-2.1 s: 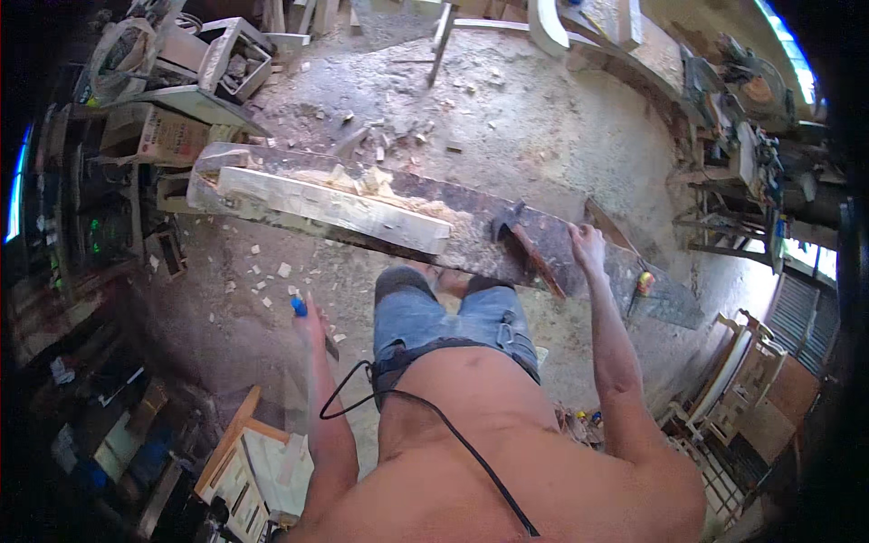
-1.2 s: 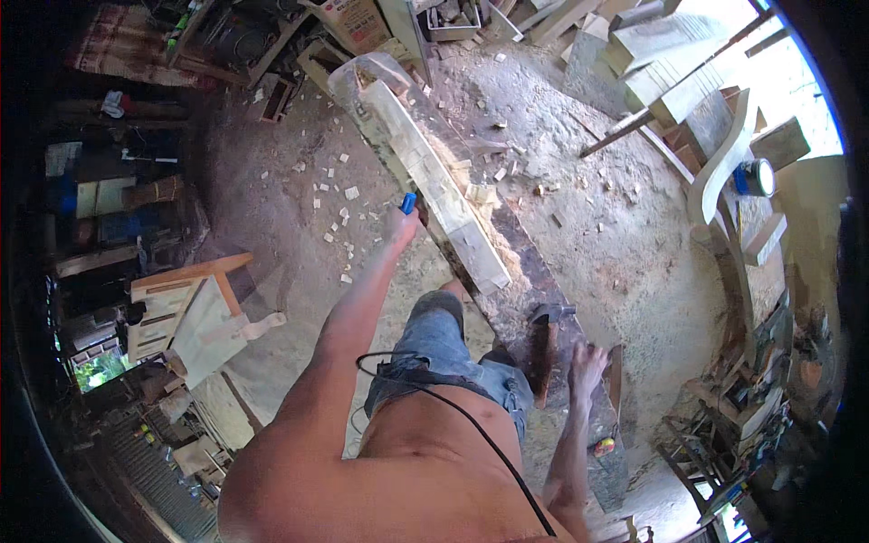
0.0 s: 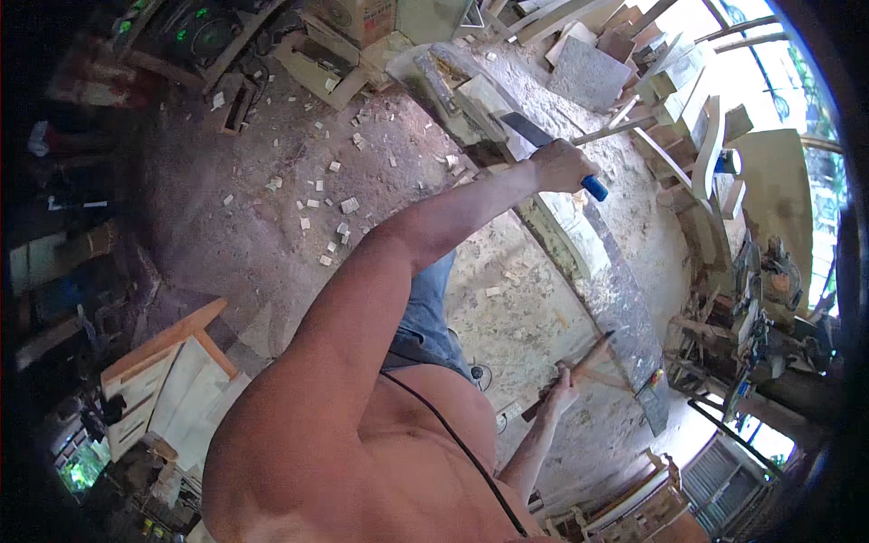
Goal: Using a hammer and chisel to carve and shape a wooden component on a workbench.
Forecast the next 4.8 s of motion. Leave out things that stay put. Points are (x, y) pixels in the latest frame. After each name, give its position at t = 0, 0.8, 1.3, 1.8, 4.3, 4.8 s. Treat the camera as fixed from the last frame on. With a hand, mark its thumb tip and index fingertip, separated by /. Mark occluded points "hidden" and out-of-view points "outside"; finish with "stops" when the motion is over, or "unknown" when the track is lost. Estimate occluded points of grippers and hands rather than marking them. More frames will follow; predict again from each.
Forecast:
blue-handled chisel: (557, 155) (519, 134) (536, 128) (515, 125) (516, 121) (519, 135)
claw hammer with wooden handle: (573, 372) (639, 309) (648, 339) (541, 198) (535, 231) (520, 338)
left hand: (582, 179)/(581, 173) (548, 154)/(545, 151) (567, 145)/(562, 140) (547, 150)/(542, 145) (539, 143)/(530, 139) (544, 159)/(538, 153)
right hand: (564, 367)/(560, 376) (623, 286)/(608, 296) (646, 318)/(632, 326) (513, 229)/(511, 238) (504, 240)/(502, 254) (512, 329)/(508, 340)

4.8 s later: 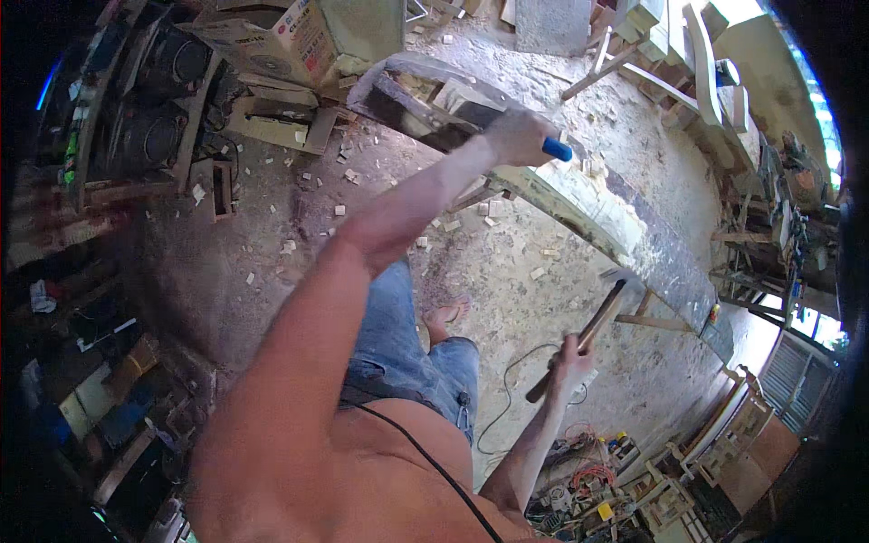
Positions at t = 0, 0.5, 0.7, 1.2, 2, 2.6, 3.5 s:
blue-handled chisel: (516, 132) (501, 119) (504, 120) (506, 117) (445, 87) (517, 112) (500, 105)
claw hammer with wooden handle: (582, 338) (532, 207) (697, 298) (695, 316) (604, 334) (762, 336) (730, 281)
left hand: (552, 150)/(543, 144) (536, 142)/(542, 134) (539, 138)/(540, 131) (545, 131)/(545, 126) (462, 75)/(459, 71) (561, 127)/(545, 120) (548, 115)/(524, 113)
right hand: (572, 332)/(570, 341) (509, 220)/(508, 231) (668, 274)/(657, 281) (676, 290)/(656, 293) (593, 313)/(591, 321) (775, 309)/(756, 315) (725, 261)/(705, 270)

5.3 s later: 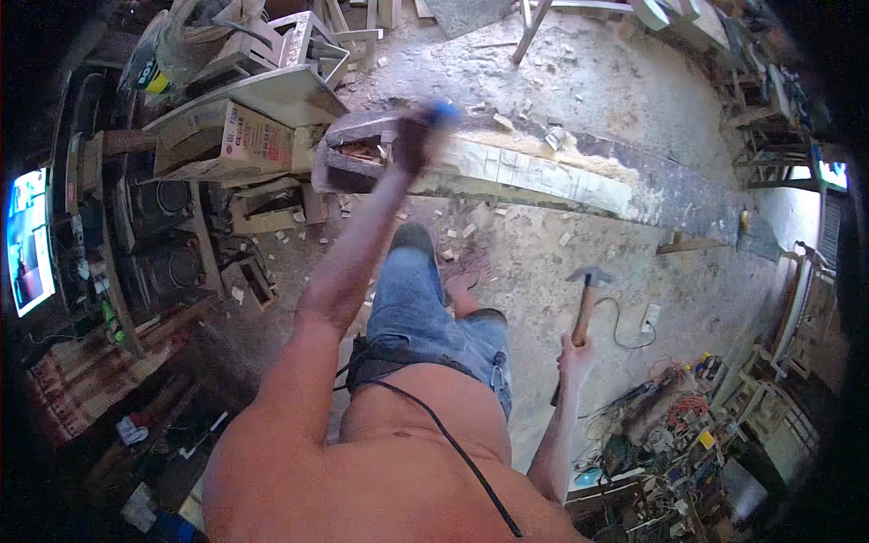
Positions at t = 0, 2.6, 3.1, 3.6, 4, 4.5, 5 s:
blue-handled chisel: (426, 128) (446, 134) (445, 139) (442, 151) (443, 148) (440, 148) (432, 147)
claw hammer with wooden handle: (578, 329) (513, 198) (506, 202) (491, 215) (489, 203) (487, 209) (496, 219)
left hand: (435, 120)/(427, 112) (492, 136)/(483, 132) (483, 148)/(475, 140) (479, 173)/(479, 162) (477, 165)/(474, 153) (466, 158)/(463, 151) (454, 155)/(453, 145)
right hand: (569, 332)/(574, 338) (606, 247)/(614, 249) (516, 252)/(517, 264) (508, 240)/(524, 243) (511, 236)/(514, 235) (519, 244)/(528, 247) (499, 260)/(503, 260)

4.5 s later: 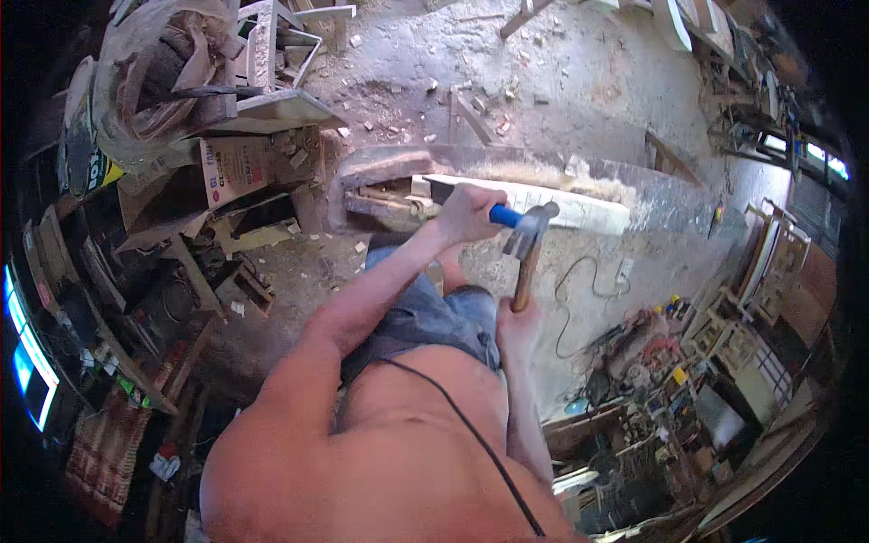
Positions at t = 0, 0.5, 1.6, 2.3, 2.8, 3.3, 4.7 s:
blue-handled chisel: (475, 205) (468, 205) (371, 202) (490, 215) (463, 218) (458, 211) (457, 193)
claw hammer with wooden handle: (525, 271) (528, 270) (543, 274) (609, 303) (523, 263) (516, 262) (522, 245)
left hand: (502, 216)/(500, 210) (491, 213)/(489, 204) (403, 196)/(392, 203) (524, 228)/(510, 217) (504, 225)/(501, 213) (496, 218)/(488, 211) (493, 187)/(481, 188)
right hand: (555, 307)/(560, 306) (534, 308)/(536, 307) (525, 291)/(530, 297) (597, 295)/(600, 298) (539, 286)/(545, 287) (545, 289)/(547, 292) (560, 259)/(571, 251)

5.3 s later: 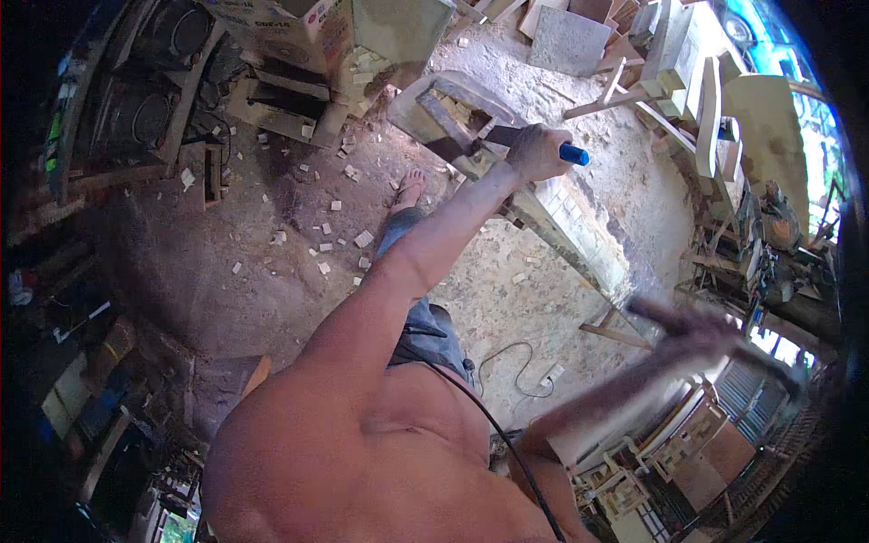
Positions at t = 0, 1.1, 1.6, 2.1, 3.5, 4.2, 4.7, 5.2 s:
blue-handled chisel: (538, 145) (523, 147) (546, 154) (523, 148) (538, 140) (527, 144) (497, 152) (437, 255)
claw hammer with wooden handle: (720, 345) (712, 319) (711, 310) (570, 216) (669, 284) (552, 227) (547, 340) (570, 378)
left hand: (577, 158)/(561, 151) (562, 158)/(552, 154) (578, 173)/(573, 160) (565, 160)/(557, 155) (568, 163)/(565, 157) (552, 171)/(550, 161) (512, 166)/(498, 159) (468, 238)/(451, 244)
right hand: (715, 321)/(701, 319) (670, 293)/(670, 293) (702, 281)/(695, 294) (575, 243)/(577, 241) (653, 269)/(653, 280) (548, 252)/(556, 243) (542, 356)/(539, 360) (563, 389)/(557, 391)

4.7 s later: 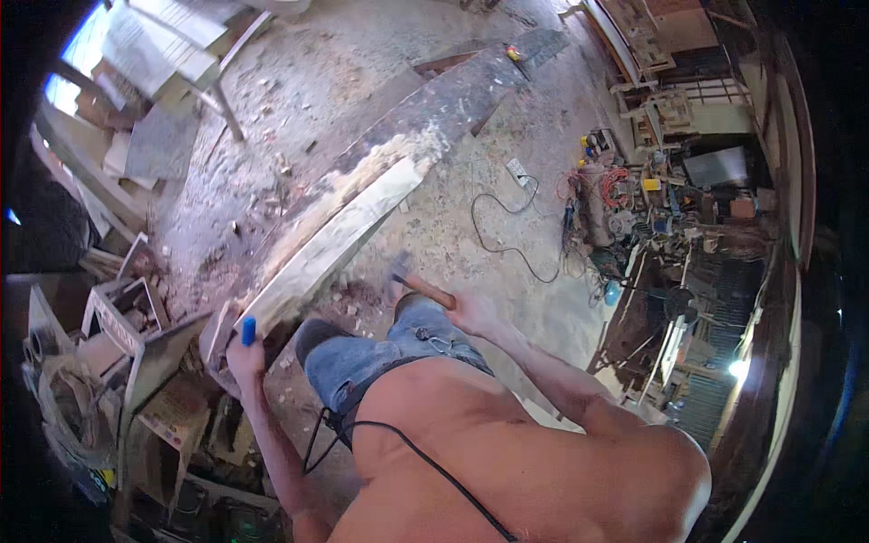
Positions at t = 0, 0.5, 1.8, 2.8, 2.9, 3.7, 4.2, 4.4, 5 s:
blue-handled chisel: (247, 342) (336, 368) (392, 246) (428, 247) (428, 246) (434, 178) (446, 174) (447, 181) (465, 191)
claw hammer with wooden handle: (434, 293) (508, 228) (453, 66) (474, 69) (472, 70) (503, 40) (500, 42) (500, 44) (495, 64)
long dark wooden workbench: (377, 163) (377, 163) (421, 148) (436, 163) (436, 164) (442, 118) (448, 116) (446, 120) (455, 106)
left hand: (258, 330)/(254, 333) (325, 338)/(330, 348) (372, 241)/(367, 232) (408, 245)/(403, 235) (409, 245)/(404, 234) (420, 173)/(416, 167) (429, 166)/(425, 161) (431, 173)/(427, 169) (451, 169)/(453, 178)
right hand: (445, 310)/(453, 304) (513, 245)/(515, 245) (463, 74)/(461, 74) (477, 78)/(477, 77) (478, 78)/(478, 77) (499, 50)/(498, 49) (504, 51)/(503, 50) (505, 52)/(503, 50) (509, 65)/(501, 58)

